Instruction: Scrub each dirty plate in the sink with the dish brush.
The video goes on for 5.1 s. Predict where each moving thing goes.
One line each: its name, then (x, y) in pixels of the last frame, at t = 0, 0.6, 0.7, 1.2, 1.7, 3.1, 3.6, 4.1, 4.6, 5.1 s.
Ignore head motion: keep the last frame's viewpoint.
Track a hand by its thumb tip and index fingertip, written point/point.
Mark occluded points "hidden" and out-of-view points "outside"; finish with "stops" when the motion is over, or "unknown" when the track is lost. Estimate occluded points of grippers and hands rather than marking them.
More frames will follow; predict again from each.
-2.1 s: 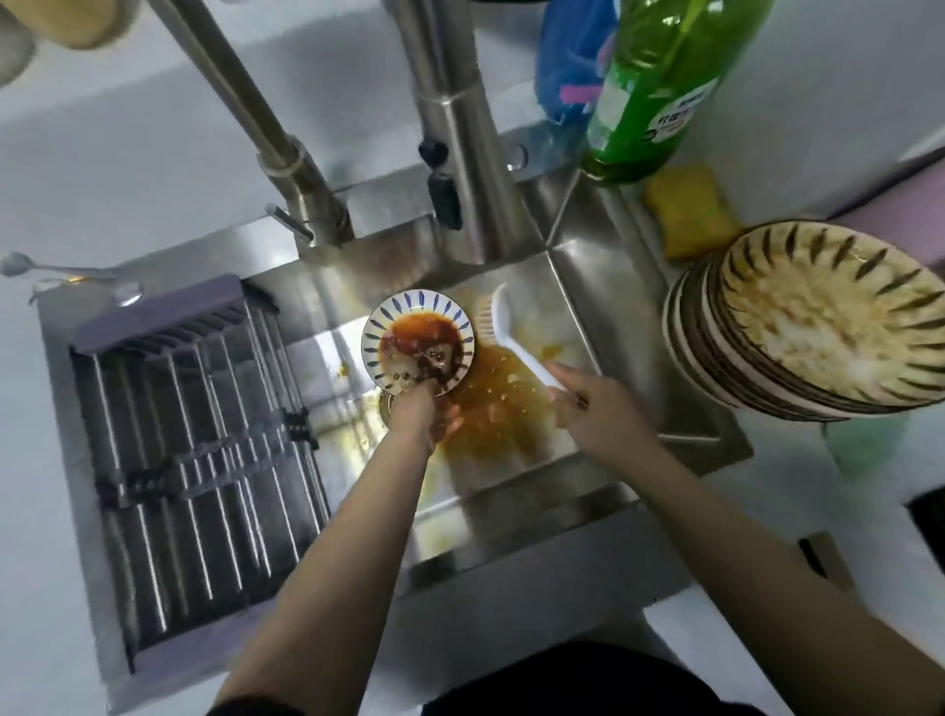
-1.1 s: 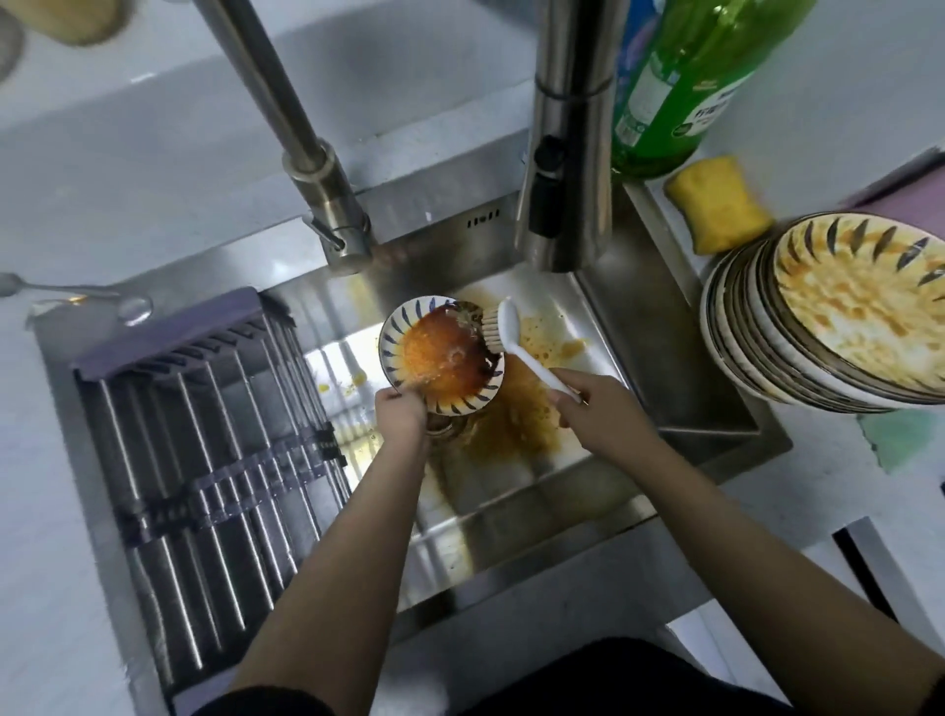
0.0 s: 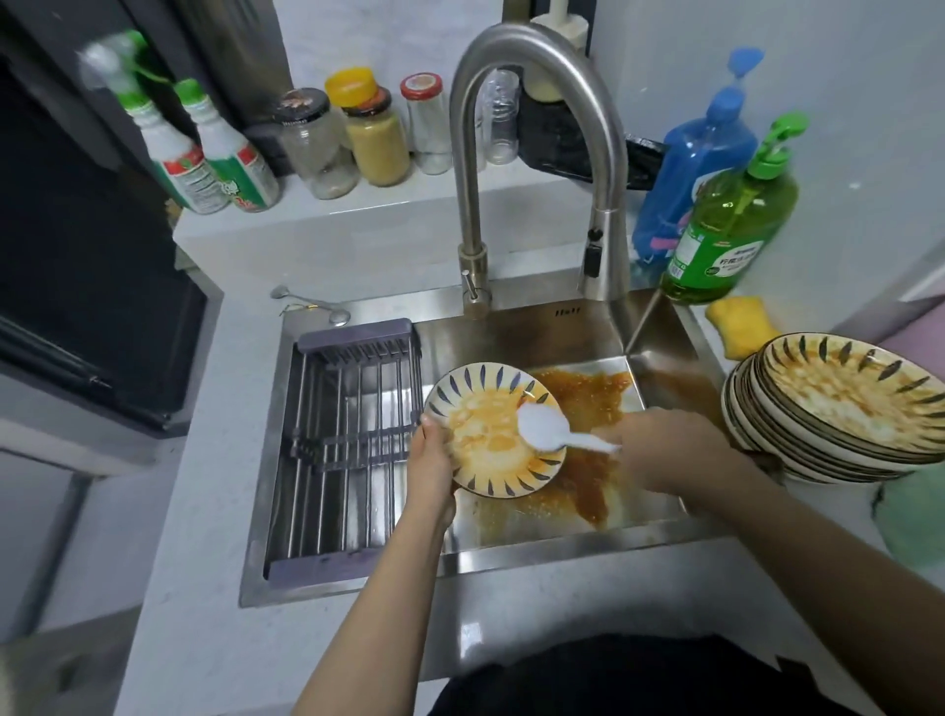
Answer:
cream plate with dark-striped rim: (495, 430) (517, 432) (507, 430) (505, 413) (502, 409) (500, 417) (493, 411) (505, 402) (497, 409) (502, 418)
white dish brush with gray handle: (608, 446) (579, 472) (609, 465) (587, 439) (582, 474) (602, 425) (587, 451) (588, 445) (612, 406) (604, 402)
left hand: (428, 409)/(456, 409) (442, 410)/(472, 414) (435, 411)/(466, 412) (431, 396)/(455, 391) (433, 393)/(457, 392) (433, 387)/(459, 393) (421, 393)/(448, 401) (434, 392)/(474, 400) (427, 384)/(453, 390) (426, 391)/(459, 396)
right hand: (614, 441)/(593, 446) (584, 452)/(547, 436) (608, 441)/(577, 430) (589, 428)/(560, 419) (581, 455)/(552, 445) (615, 408)/(594, 412) (581, 432)/(554, 428) (568, 434)/(534, 434) (612, 393)/(576, 386) (595, 391)/(563, 368)

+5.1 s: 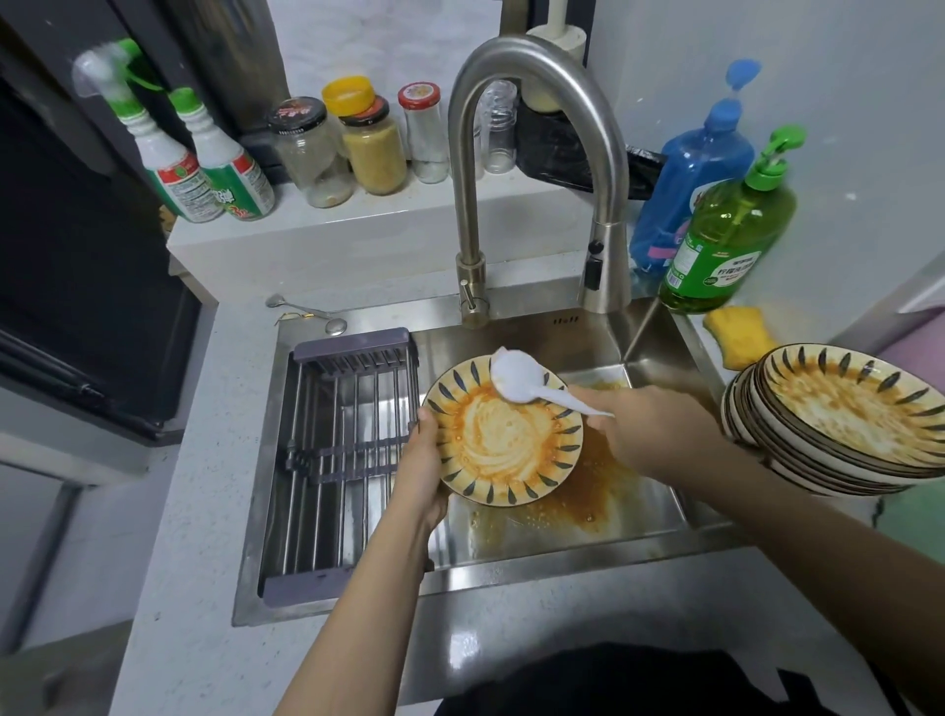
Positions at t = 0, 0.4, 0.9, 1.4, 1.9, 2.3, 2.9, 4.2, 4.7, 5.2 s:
cream plate with dark-striped rim: (502, 430) (501, 440) (531, 427) (499, 448) (502, 435) (497, 443) (503, 438) (488, 438) (489, 434) (463, 422)
white dish brush with gray handle: (605, 415) (596, 425) (610, 419) (596, 444) (602, 400) (578, 410) (598, 415) (607, 381) (612, 396) (634, 434)
left hand: (424, 403)/(458, 407) (426, 424)/(474, 432) (553, 506)/(536, 433) (511, 459)/(504, 439) (508, 453)/(504, 429) (507, 461)/(499, 442) (496, 435)/(489, 423) (482, 461)/(482, 437) (469, 441)/(475, 420) (443, 424)/(450, 402)
right hand: (596, 404)/(564, 380) (573, 416)/(559, 411) (575, 410)/(573, 406) (579, 427)/(556, 406) (583, 390)/(574, 389) (565, 397)/(552, 390) (587, 398)/(567, 394) (591, 369)/(587, 392) (599, 383)/(583, 392) (614, 426)/(590, 414)

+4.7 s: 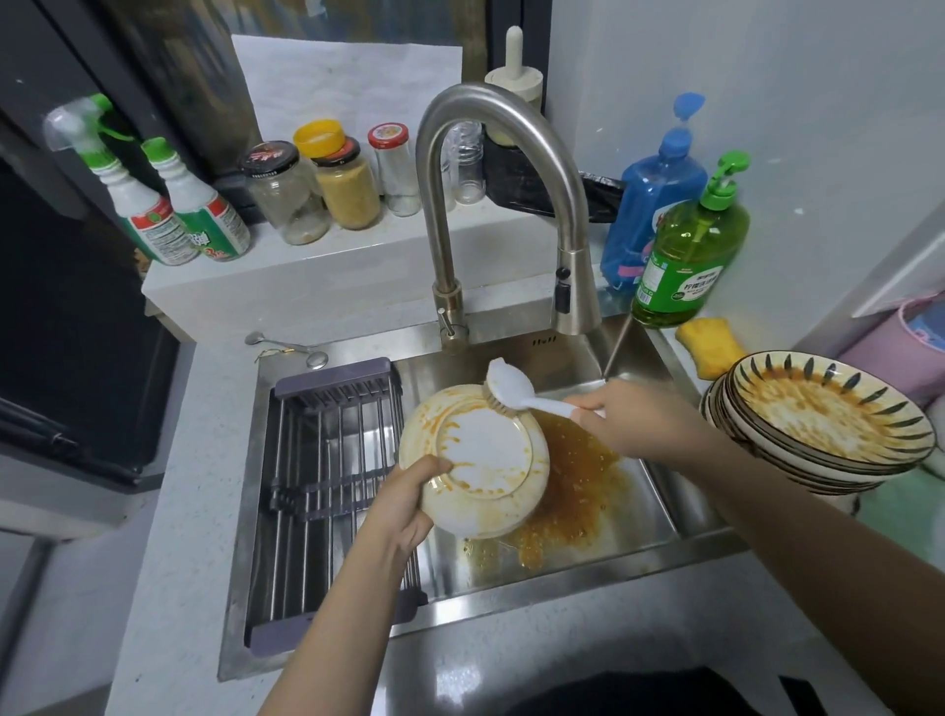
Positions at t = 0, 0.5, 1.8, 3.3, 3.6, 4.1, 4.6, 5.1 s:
cream plate with dark-striped rim: (474, 461) (448, 450) (441, 428) (470, 449) (481, 453) (532, 444) (728, 370) (810, 402)
white dish brush with gray handle: (591, 415) (615, 451) (590, 473) (584, 477) (589, 484) (694, 464) outside outside
left hand: (454, 469)/(460, 447) (428, 453)/(433, 430) (442, 423)/(451, 417) (461, 449)/(468, 439) (472, 449)/(480, 439) (547, 469)/(532, 469) (733, 432)/(774, 392) (849, 448)/(857, 424)
right hand: (576, 404)/(562, 413) (595, 445)/(571, 434) (574, 458)/(558, 419) (563, 461)/(550, 463) (566, 466)/(550, 457) (696, 459)/(677, 448) outside/(920, 408) outside

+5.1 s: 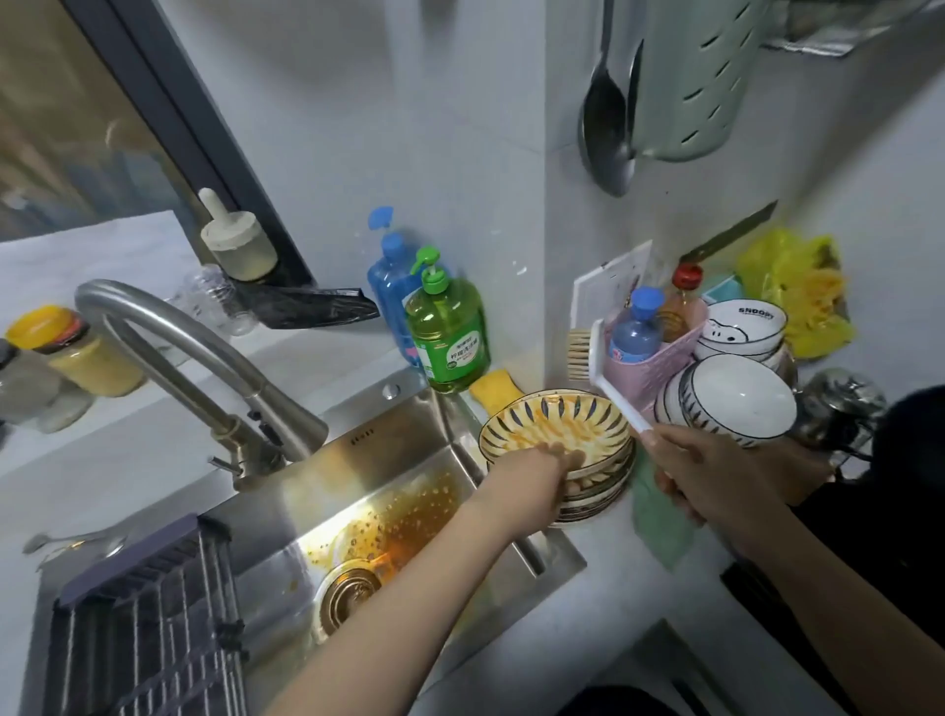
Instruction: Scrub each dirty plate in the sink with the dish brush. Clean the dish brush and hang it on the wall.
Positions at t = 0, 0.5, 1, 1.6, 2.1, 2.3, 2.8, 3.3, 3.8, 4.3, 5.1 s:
white dish brush with gray handle: (642, 425) (626, 440) (497, 497) (345, 531) (321, 534) (323, 538) (370, 569) (443, 570) (465, 548) (468, 530) (448, 541)
metal faucet lever: (224, 465) (224, 465) (224, 465) (224, 465) (236, 469) (238, 479) stops
left hand: (567, 478)/(577, 451) (585, 477)/(580, 446) (367, 484)/(377, 483) (203, 413)/(219, 424) (270, 400)/(276, 431) (274, 414)/(279, 446) (309, 442)/(325, 451) (366, 474)/(363, 477) (365, 472)/(375, 461) (370, 456)/(381, 451) (368, 510)/(358, 492)
right hand: (644, 430)/(628, 439) (626, 441)/(609, 446) (479, 488)/(466, 499) (338, 517)/(324, 529) (319, 520)/(304, 533) (321, 524)/(306, 532) (363, 550)/(358, 560) (427, 554)/(425, 561) (450, 531)/(444, 541) (451, 515)/(445, 518) (428, 525)/(426, 530)

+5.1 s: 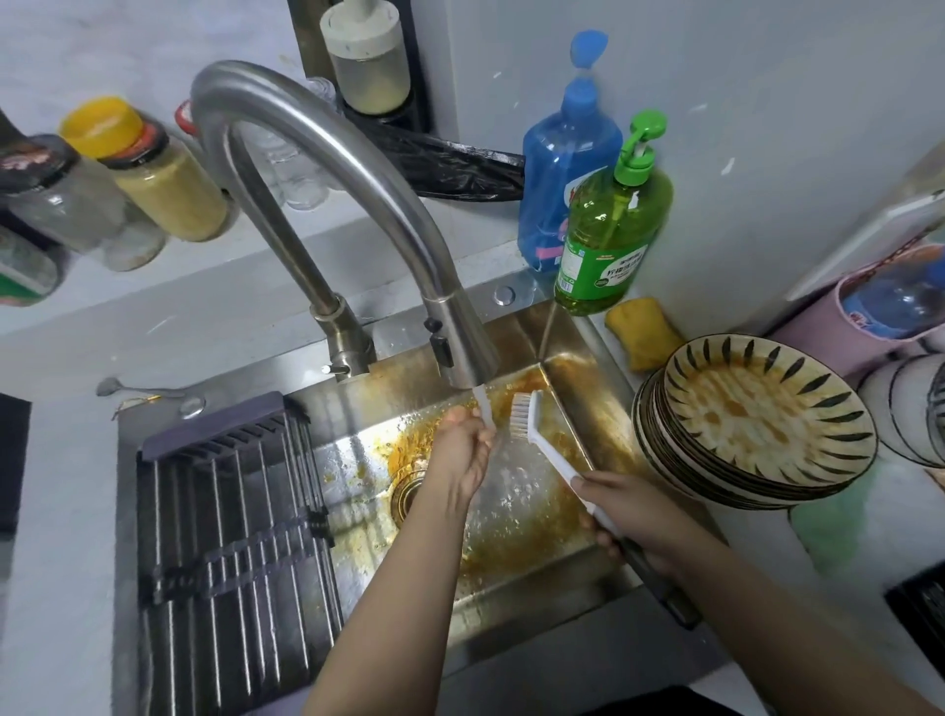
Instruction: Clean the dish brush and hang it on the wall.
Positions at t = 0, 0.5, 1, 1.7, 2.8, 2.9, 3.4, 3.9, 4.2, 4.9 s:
white dish brush with gray handle: (591, 499) (550, 495) (496, 456) (553, 481) (576, 486) (577, 482) (579, 479) (557, 463) (532, 435) (537, 439)
left hand: (480, 435)/(475, 415) (440, 433)/(447, 428) (420, 456)/(428, 434) (442, 458)/(449, 440) (450, 449)/(458, 429) (449, 447)/(457, 426) (453, 441)/(465, 421) (446, 443)/(459, 422) (434, 436)/(439, 415) (431, 435)/(440, 414)
right hand: (570, 478)/(559, 478) (527, 464)/(508, 490) (474, 439)/(464, 436) (522, 447)/(508, 430) (542, 456)/(537, 469) (543, 449)/(530, 461) (545, 452)/(532, 461) (531, 451)/(517, 436) (492, 432)/(504, 454) (504, 442)/(496, 444)

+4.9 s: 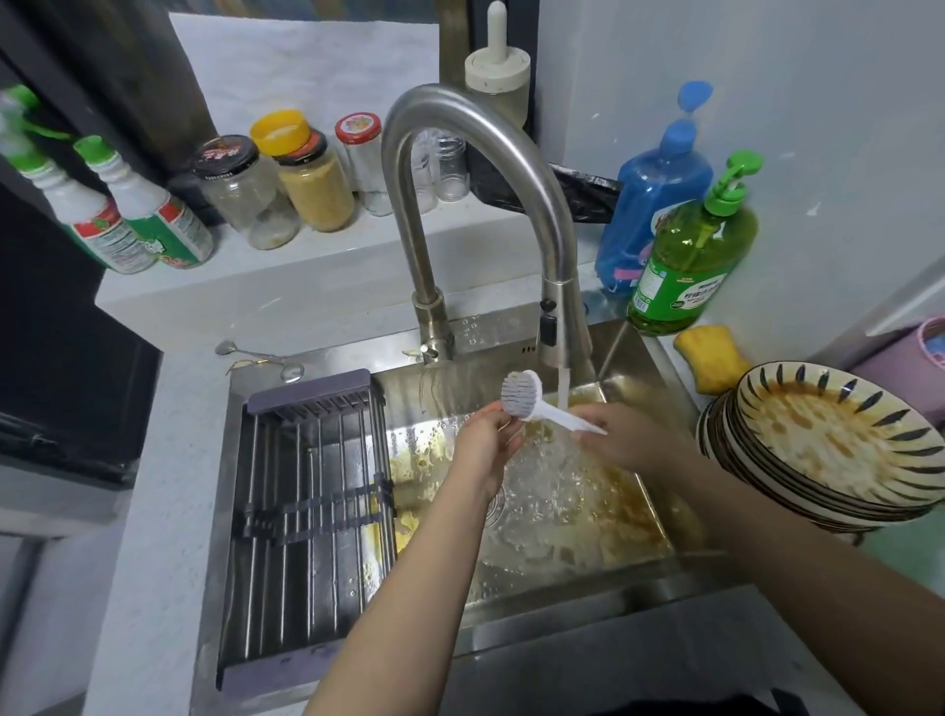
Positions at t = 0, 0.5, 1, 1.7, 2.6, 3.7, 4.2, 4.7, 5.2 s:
white dish brush with gray handle: (608, 434) (629, 454) (649, 465) (608, 436) (648, 462) (909, 37) outside hidden hidden
left hand: (508, 418)/(516, 403) (532, 423)/(546, 405) (547, 433)/(565, 421) (524, 417)/(524, 402) (546, 425)/(536, 396) (771, 240)/(733, 220) outside outside outside
right hand: (577, 432)/(568, 434) (611, 448)/(593, 426) (631, 459)/(614, 437) (591, 431)/(582, 412) (617, 441)/(611, 449) outside outside unknown

